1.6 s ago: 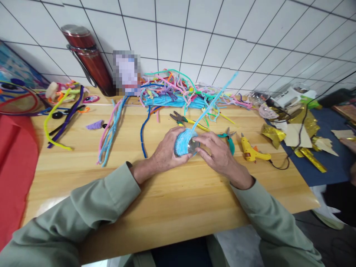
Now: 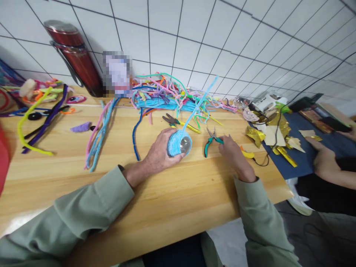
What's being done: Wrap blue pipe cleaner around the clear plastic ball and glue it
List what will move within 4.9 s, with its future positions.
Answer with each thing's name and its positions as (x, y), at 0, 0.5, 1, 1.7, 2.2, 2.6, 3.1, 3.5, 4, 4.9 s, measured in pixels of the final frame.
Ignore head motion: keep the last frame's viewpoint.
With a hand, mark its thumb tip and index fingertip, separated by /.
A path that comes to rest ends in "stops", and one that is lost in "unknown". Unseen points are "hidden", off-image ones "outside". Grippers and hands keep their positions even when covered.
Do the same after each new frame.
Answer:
teal-handled pliers: (213, 140) (193, 149) (195, 146) (192, 147) (194, 148) (195, 147) (196, 148) (197, 148) (198, 148) (199, 152)
right hand: (223, 144)/(217, 141) (205, 152)/(198, 150) (207, 152)/(199, 149) (205, 153)/(198, 151) (205, 153)/(198, 152) (206, 153)/(198, 151) (205, 153)/(198, 151) (207, 152)/(199, 152) (207, 152)/(200, 152) (204, 154)/(197, 156)

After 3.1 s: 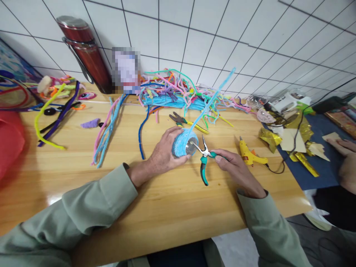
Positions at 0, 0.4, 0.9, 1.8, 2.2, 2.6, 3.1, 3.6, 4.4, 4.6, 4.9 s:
teal-handled pliers: (205, 155) (206, 156) (207, 155) (209, 160) (212, 158) (214, 161) (214, 159) (215, 162) (214, 162) (216, 163) (221, 159)

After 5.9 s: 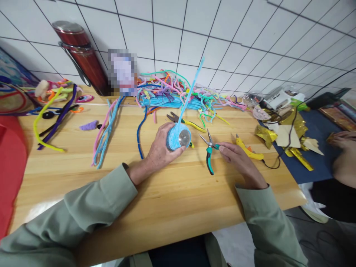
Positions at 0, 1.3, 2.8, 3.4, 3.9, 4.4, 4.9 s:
clear plastic ball wrapped in blue pipe cleaner: (179, 138) (181, 150) stops
teal-handled pliers: (210, 148) (207, 161) (212, 155) (237, 138) (220, 146) stops
left hand: (183, 148)/(175, 125) (182, 143)/(179, 132) (179, 131)/(181, 129) (177, 129)/(177, 133) (174, 122)/(188, 128) (168, 122)/(191, 124) (170, 128)/(192, 126)
right hand: (217, 147)/(212, 148) (212, 155)/(204, 157) (213, 149)/(205, 151) (246, 137)/(247, 146) (221, 138)/(218, 133) (189, 137)/(183, 132) (197, 133)/(197, 135)

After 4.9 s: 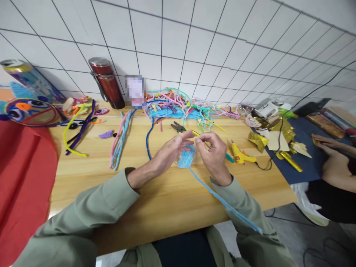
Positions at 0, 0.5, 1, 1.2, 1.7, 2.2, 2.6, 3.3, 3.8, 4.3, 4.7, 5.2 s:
clear plastic ball wrapped in blue pipe cleaner: (187, 156) (185, 151) stops
left hand: (178, 136)/(193, 134) (187, 166)/(190, 142) (184, 157)/(186, 137) (187, 159)/(187, 137) (190, 158)/(184, 136) (188, 156)/(183, 137) (188, 158)/(185, 137) (185, 157)/(184, 137) (186, 157)/(183, 137) (187, 160)/(186, 138) stops
right hand: (197, 139)/(197, 141) (197, 150)/(199, 152) (196, 151)/(196, 154) (193, 151)/(193, 156) (192, 152)/(190, 156) (191, 150)/(189, 155) (192, 152)/(189, 155) (191, 152)/(188, 154) (195, 152)/(193, 154) (197, 148)/(196, 150) (194, 151)/(194, 153) (193, 152)/(193, 153)

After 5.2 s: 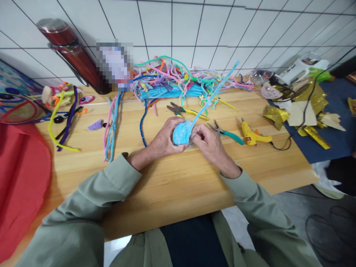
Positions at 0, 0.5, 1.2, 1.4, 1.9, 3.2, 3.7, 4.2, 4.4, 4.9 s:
left hand: (186, 146)/(185, 122) (186, 147)/(186, 124) (186, 147)/(185, 122) (187, 148)/(187, 124) (187, 146)/(184, 122) (186, 147)/(184, 122) (187, 147)/(185, 122) (186, 144)/(179, 119) stops
right hand: (193, 137)/(193, 138) (194, 137)/(194, 139) (194, 137)/(194, 140) (194, 139)/(195, 141) (196, 139)/(196, 141) (192, 138)/(194, 138) (196, 135)/(196, 138) (227, 115)/(224, 116) (228, 113)/(226, 112) (222, 111)/(220, 115)

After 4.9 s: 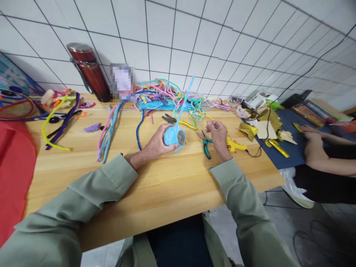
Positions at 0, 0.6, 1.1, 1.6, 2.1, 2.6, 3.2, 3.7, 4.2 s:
clear plastic ball wrapped in blue pipe cleaner: (175, 137) (174, 136) (176, 137) (178, 141) (172, 150) (168, 150) stops
left hand: (178, 147)/(173, 126) (178, 145)/(173, 125) (179, 145)/(175, 126) (181, 152)/(180, 130) (176, 160)/(172, 139) (172, 158)/(170, 139) stops
right hand: (207, 122)/(207, 126) (202, 123)/(201, 119) (187, 136)/(183, 125) (184, 137)/(185, 137) (175, 146)/(178, 143) (182, 141)/(184, 133) (175, 142)/(174, 143) stops

